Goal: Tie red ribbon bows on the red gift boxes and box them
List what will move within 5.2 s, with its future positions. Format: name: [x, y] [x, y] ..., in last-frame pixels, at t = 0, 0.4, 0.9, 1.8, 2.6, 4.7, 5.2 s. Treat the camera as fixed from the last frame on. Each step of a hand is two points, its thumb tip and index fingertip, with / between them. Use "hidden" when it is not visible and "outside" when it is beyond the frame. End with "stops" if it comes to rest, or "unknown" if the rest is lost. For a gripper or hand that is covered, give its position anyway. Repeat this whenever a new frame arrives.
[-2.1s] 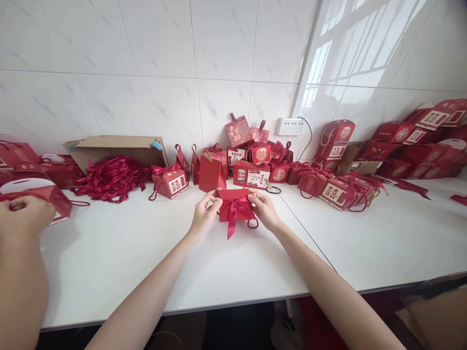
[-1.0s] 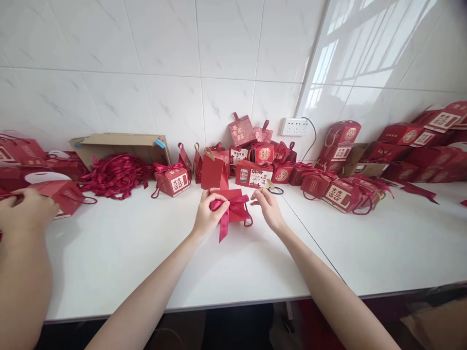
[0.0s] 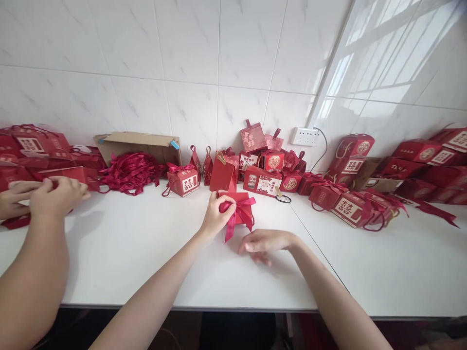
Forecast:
right hand: [242, 245]/[243, 256] [219, 230]/[222, 243] [220, 239]/[224, 251] [247, 226]/[257, 235] [222, 233]/[227, 237] unknown

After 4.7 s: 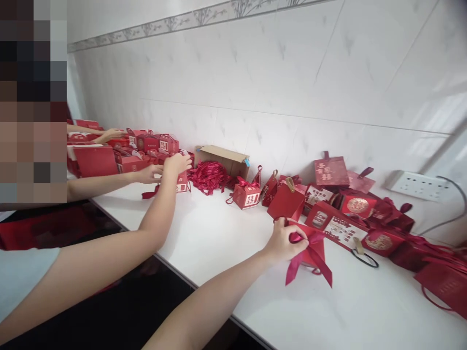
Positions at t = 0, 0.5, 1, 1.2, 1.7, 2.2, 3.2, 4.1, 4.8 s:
left hand: [306, 243]/[306, 241] [302, 238]/[303, 239] [305, 237]/[304, 237] [305, 238]/[305, 233] [292, 223]/[287, 222] [288, 221]/[284, 226] [289, 219]/[285, 226] [289, 222]/[282, 229] [294, 224]/[283, 229]

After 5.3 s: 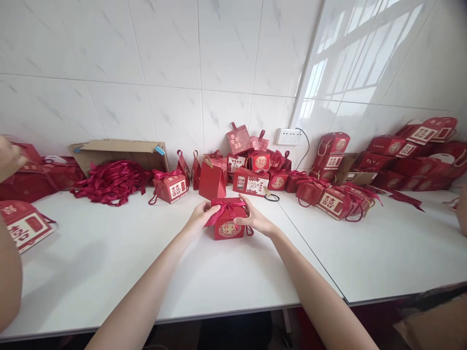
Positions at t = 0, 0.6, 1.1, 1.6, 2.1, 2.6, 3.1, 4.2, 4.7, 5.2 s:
red gift box with round gold emblem and ribbon bow: [230, 219] [229, 213] [229, 206] stops
left hand: [222, 205]/[216, 209] [225, 211]/[216, 198] [230, 221]/[217, 195] [203, 201]/[202, 195] [230, 224]/[213, 191] [229, 227]/[211, 189] [229, 227]/[211, 190] [213, 221]/[216, 197] [217, 205]/[214, 207] [228, 214]/[223, 221]

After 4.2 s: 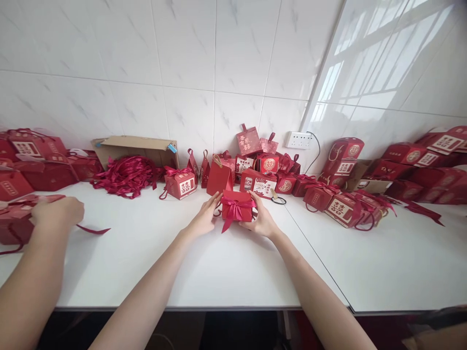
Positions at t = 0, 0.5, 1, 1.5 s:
red gift box with round gold emblem and ribbon bow: [237, 207] [237, 207] [237, 204] [255, 201]
left hand: [219, 218]/[224, 195] [224, 202]/[222, 204] [235, 212]/[230, 218] [207, 195]/[205, 203]
right hand: [240, 222]/[247, 190] [239, 222]/[247, 190] [235, 221]/[248, 189] [265, 205]/[269, 190]

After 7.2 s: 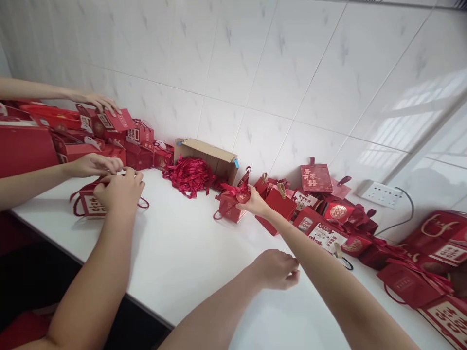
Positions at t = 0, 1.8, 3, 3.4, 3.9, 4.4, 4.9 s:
red gift box with white label and ribbon bow: [233, 203] [298, 258] [307, 258] [305, 256] [306, 256] stops

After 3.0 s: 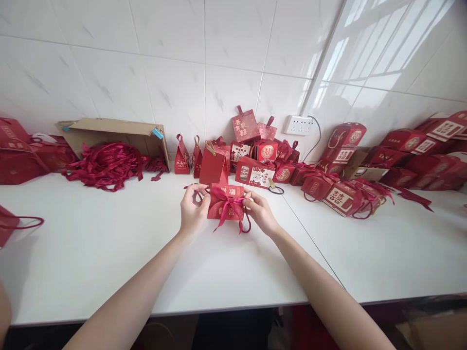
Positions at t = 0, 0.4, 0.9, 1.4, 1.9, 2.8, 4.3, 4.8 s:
left hand: [210, 191]/[207, 188] [212, 189]/[211, 187] [211, 197]/[207, 204] [215, 201]/[209, 206] [219, 201]/[217, 186] [224, 199]/[211, 186] [226, 200]/[215, 187] [227, 202]/[216, 188]
right hand: [242, 199]/[248, 204] [238, 203]/[244, 207] [248, 192]/[247, 201] [246, 193]/[249, 203] [243, 196]/[247, 206] [218, 222]/[213, 234] [238, 212]/[241, 227] [236, 222]/[248, 228]

